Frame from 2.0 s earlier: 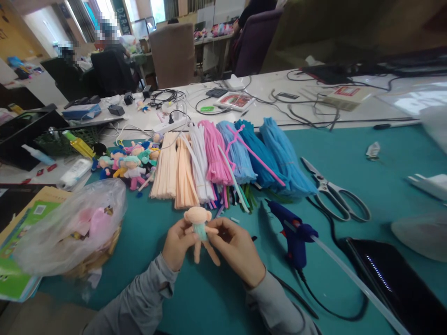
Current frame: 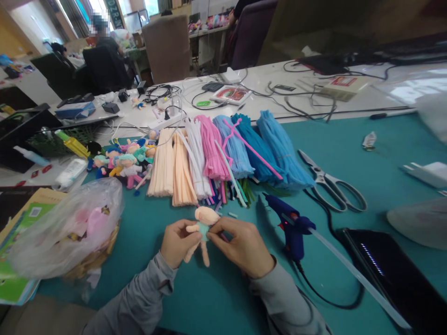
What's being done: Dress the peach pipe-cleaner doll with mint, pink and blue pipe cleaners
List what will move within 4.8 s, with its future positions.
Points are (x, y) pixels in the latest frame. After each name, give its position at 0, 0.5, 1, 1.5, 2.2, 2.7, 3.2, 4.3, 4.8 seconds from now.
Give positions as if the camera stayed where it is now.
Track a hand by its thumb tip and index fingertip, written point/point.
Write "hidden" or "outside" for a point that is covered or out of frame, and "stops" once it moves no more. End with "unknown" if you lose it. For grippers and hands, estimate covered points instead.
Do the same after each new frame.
peach pipe-cleaner doll with mint top: (203, 230) (197, 224) (198, 225) (191, 218) (194, 224) (198, 227) (202, 229) (201, 234) (201, 233)
left hand: (204, 234)/(199, 227) (197, 225)/(189, 219) (201, 230)/(194, 218) (192, 221)/(190, 207) (195, 223)/(194, 213) (201, 230)/(197, 211) (199, 229)/(191, 210) (202, 234)/(193, 230) (202, 233)/(192, 231)
right hand: (209, 230)/(212, 238) (212, 223)/(210, 229) (207, 226)/(208, 235) (246, 265)/(248, 280) unknown

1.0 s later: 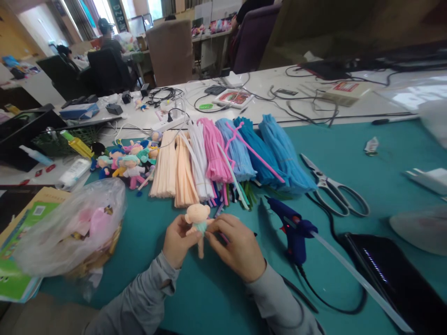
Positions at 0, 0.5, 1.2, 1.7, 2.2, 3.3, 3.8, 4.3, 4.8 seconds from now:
peach pipe-cleaner doll with mint top: (200, 227) (193, 220) (196, 226) (200, 229) (204, 231) (203, 236) stops
left hand: (203, 232)/(196, 220) (195, 222)/(192, 209) (197, 225)/(196, 214) (203, 232)/(199, 212) (201, 231)/(193, 212) (204, 236)/(195, 231) stops
right hand: (209, 228)/(210, 236) (248, 267)/(250, 282) unknown

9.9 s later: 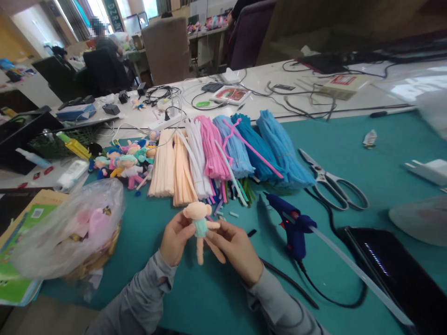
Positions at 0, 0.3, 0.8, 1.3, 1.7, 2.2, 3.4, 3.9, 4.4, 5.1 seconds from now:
peach pipe-cleaner doll with mint top: (200, 228) (196, 224) (191, 219) (193, 219) (201, 225) (199, 227) (198, 233) (198, 224) (204, 221) (196, 223)
left hand: (198, 225)/(196, 211) (196, 226)/(191, 209) (193, 219)/(186, 204) (193, 219)/(188, 208) (194, 223)/(194, 213) (198, 229)/(192, 213) (199, 229)/(194, 216) (196, 224)/(191, 210) (178, 213)/(188, 213) (195, 226)/(193, 219)
right hand: (202, 230)/(206, 235) (205, 226)/(205, 225) (214, 222)/(215, 231) (216, 221)/(214, 220) (206, 225)/(202, 226) (202, 229)/(209, 236) (198, 234)/(209, 241) (202, 229)/(204, 227) (212, 225)/(208, 222) (208, 223)/(204, 231)

